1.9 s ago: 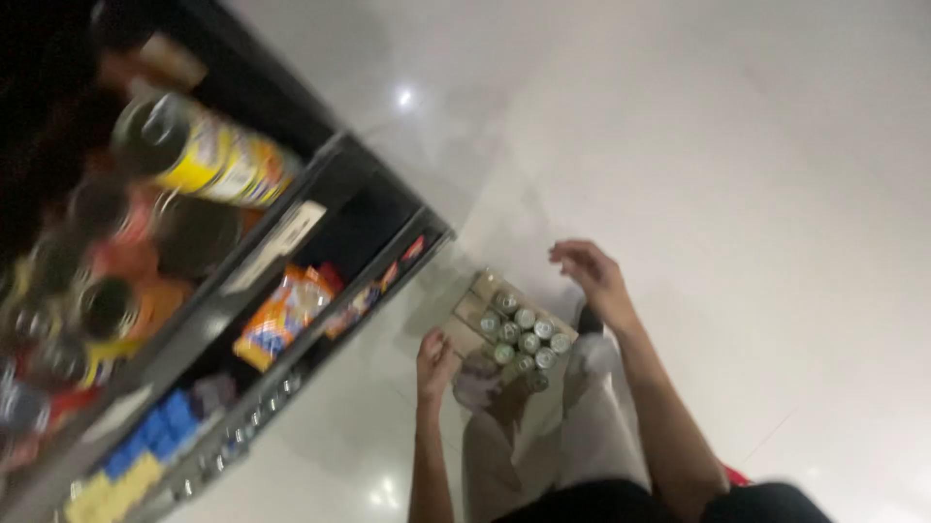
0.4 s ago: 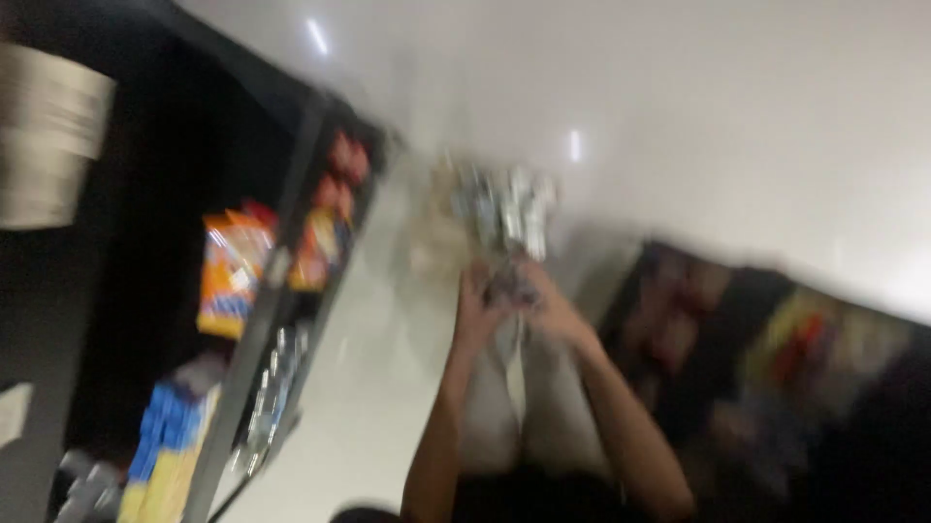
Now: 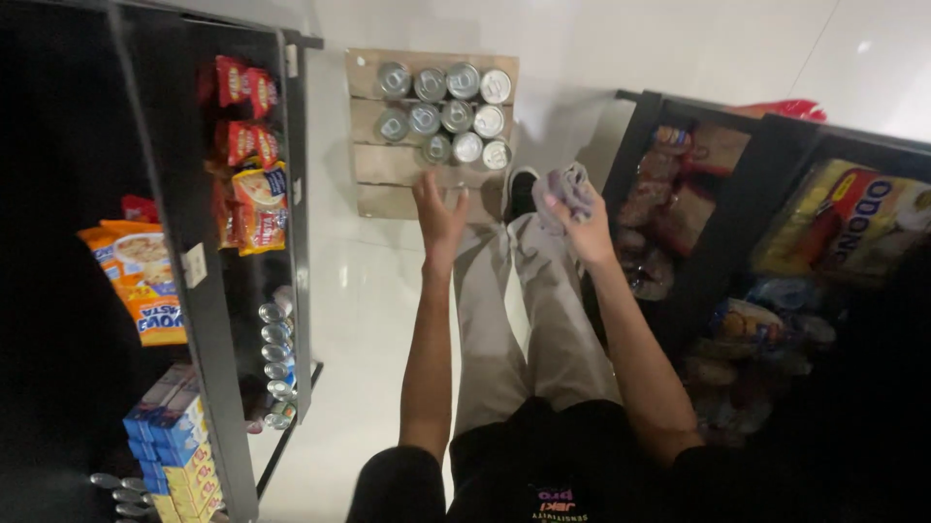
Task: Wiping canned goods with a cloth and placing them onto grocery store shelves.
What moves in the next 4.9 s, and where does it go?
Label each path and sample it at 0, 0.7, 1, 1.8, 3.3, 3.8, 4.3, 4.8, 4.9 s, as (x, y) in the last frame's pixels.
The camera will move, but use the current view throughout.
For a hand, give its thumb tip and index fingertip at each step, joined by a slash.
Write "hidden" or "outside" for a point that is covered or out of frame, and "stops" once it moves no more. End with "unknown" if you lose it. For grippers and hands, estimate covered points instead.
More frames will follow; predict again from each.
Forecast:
purple-grey cloth: (564, 193) (534, 202) (387, 453) outside outside outside outside (353, 483) (389, 401)
green-label can: (436, 148) (436, 237) (496, 366) outside hidden hidden hidden hidden hidden
left hand: (463, 190)/(436, 164) (393, 242)/(385, 207) (338, 312)/(351, 265) outside outside outside outside (388, 473)/(373, 410) (388, 378)/(411, 330)
right hand: (549, 198)/(554, 179) (520, 237)/(534, 170) (360, 507)/(335, 490) outside outside outside outside outside (341, 506)/(351, 452)

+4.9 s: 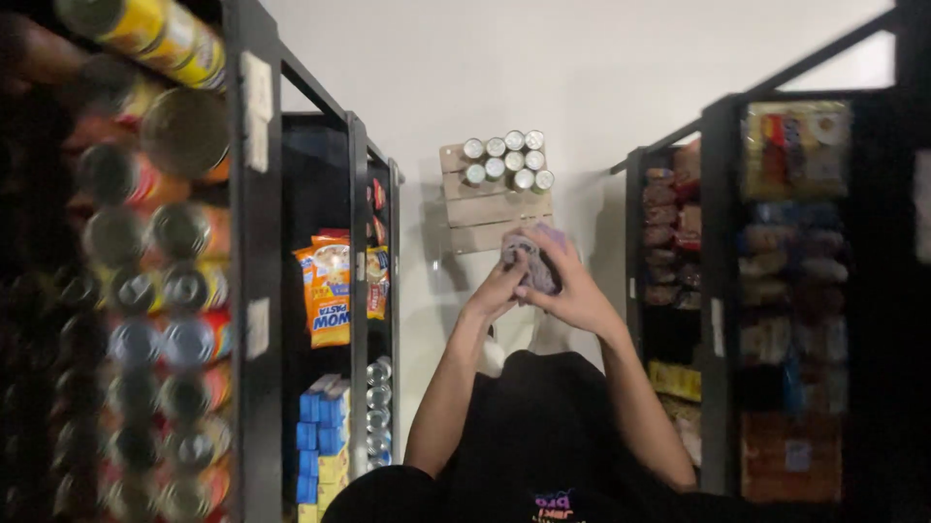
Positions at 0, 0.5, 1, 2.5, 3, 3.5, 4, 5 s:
purple-grey cloth: (529, 261) (553, 103) (559, 56) (700, 442) outside outside outside outside
green and orange label can: (473, 148) (473, 148) (463, 161) (662, 375) outside outside outside outside
left hand: (524, 256)/(529, 237) (467, 156)/(446, 151) (468, 156)/(447, 166) (629, 352)/(635, 324) (708, 483)/(683, 443) (622, 493)/(618, 436) (620, 493)/(626, 470) outside
right hand: (522, 294)/(528, 232) (555, 111)/(549, 90) (563, 67)/(551, 44) (710, 450)/(705, 417) outside/(762, 512) outside outside outside

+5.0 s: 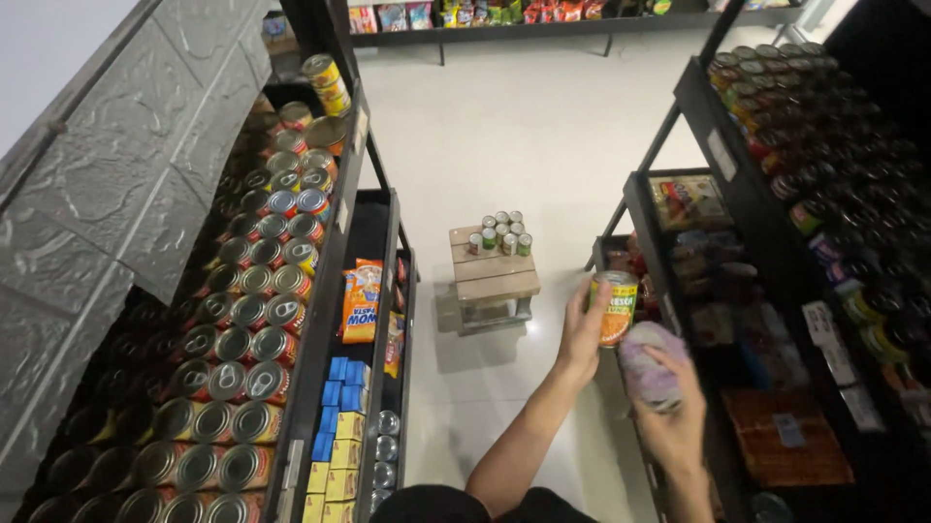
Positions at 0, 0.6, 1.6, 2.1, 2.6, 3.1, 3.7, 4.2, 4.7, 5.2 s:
purple-grey cloth: (653, 365) outside outside outside (691, 291) (538, 201) (506, 216) (559, 121) (769, 159) outside
green and orange label can: (615, 307) outside outside outside stops
blue, red and white label can: (476, 243) (476, 243) (476, 243) (476, 243) (476, 243) (476, 243) (478, 263) (529, 133) (754, 158) outside
left hand: (607, 288)/(612, 281) outside/(922, 500) outside outside (579, 281)/(583, 260) (471, 245)/(457, 232) (481, 266)/(476, 262) (529, 130)/(524, 119) (755, 147)/(772, 150) outside
right hand: (630, 378)/(647, 348) outside outside outside (665, 301)/(680, 277) (525, 208)/(529, 195) (499, 221)/(502, 210) (546, 132)/(556, 113) (738, 155)/(774, 147) outside

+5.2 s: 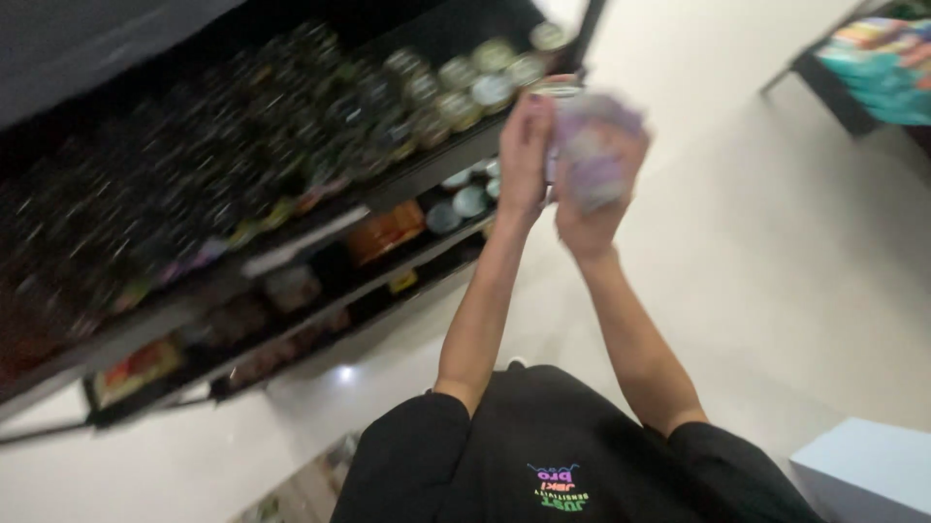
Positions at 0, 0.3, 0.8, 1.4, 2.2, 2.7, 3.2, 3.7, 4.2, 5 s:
purple-grey cloth: (596, 148) (739, 65) outside outside (484, 24) outside (767, 232) (464, 377) (216, 522) (229, 493)
blue, red and white label can: (554, 131) (673, 100) outside outside hidden hidden hidden hidden hidden hidden
left hand: (544, 103)/(567, 87) (659, 64)/(684, 51) outside outside (496, 60)/(475, 60) outside (810, 268)/(775, 296) (524, 435)/(481, 447) outside (274, 503)/(251, 511)
right hand: (565, 158)/(591, 131) (718, 70)/(718, 59) outside outside (486, 31)/(475, 43) outside (774, 253)/(773, 251) (487, 397)/(457, 406) outside (245, 499)/(222, 504)

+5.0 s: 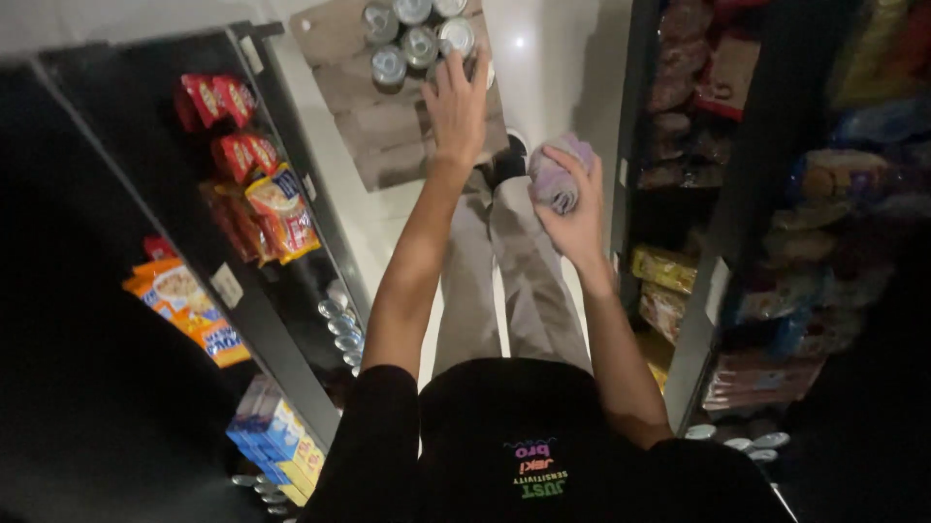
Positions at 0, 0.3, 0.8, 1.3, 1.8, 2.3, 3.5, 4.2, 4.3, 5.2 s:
purple-grey cloth: (560, 173) (588, 152) (576, 380) outside outside outside outside outside outside (445, 54)
green-label can: (479, 71) (494, 87) (482, 293) outside outside outside outside hidden hidden hidden
left hand: (474, 92)/(477, 50) (497, 131)/(484, 74) (483, 276)/(499, 259) outside/(624, 508) outside outside outside outside (422, 489)/(412, 482) (386, 74)/(352, 47)
right hand: (536, 194)/(547, 152) (556, 175)/(575, 128) (512, 387)/(523, 391) outside outside outside outside outside outside (435, 90)/(431, 34)

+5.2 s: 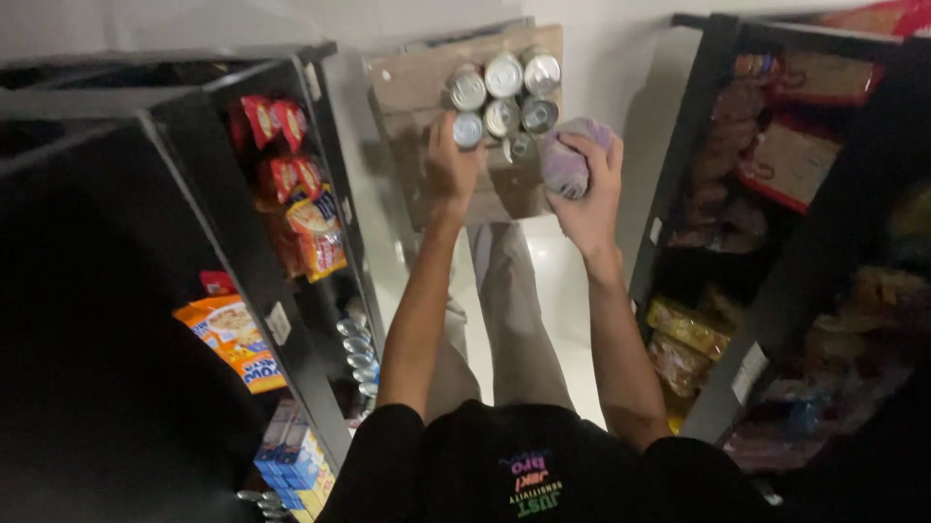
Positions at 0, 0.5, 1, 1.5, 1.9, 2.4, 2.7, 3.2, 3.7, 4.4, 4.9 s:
purple-grey cloth: (573, 157) (622, 368) outside outside outside outside outside outside outside outside outside
green-label can: (467, 131) (522, 329) outside outside outside outside outside outside outside hidden hidden
left hand: (480, 139)/(454, 112) (515, 340)/(518, 250) outside outside outside outside outside outside outside outside outside
right hand: (553, 184)/(566, 140) (553, 377)/(597, 355) outside outside outside outside outside outside outside outside outside

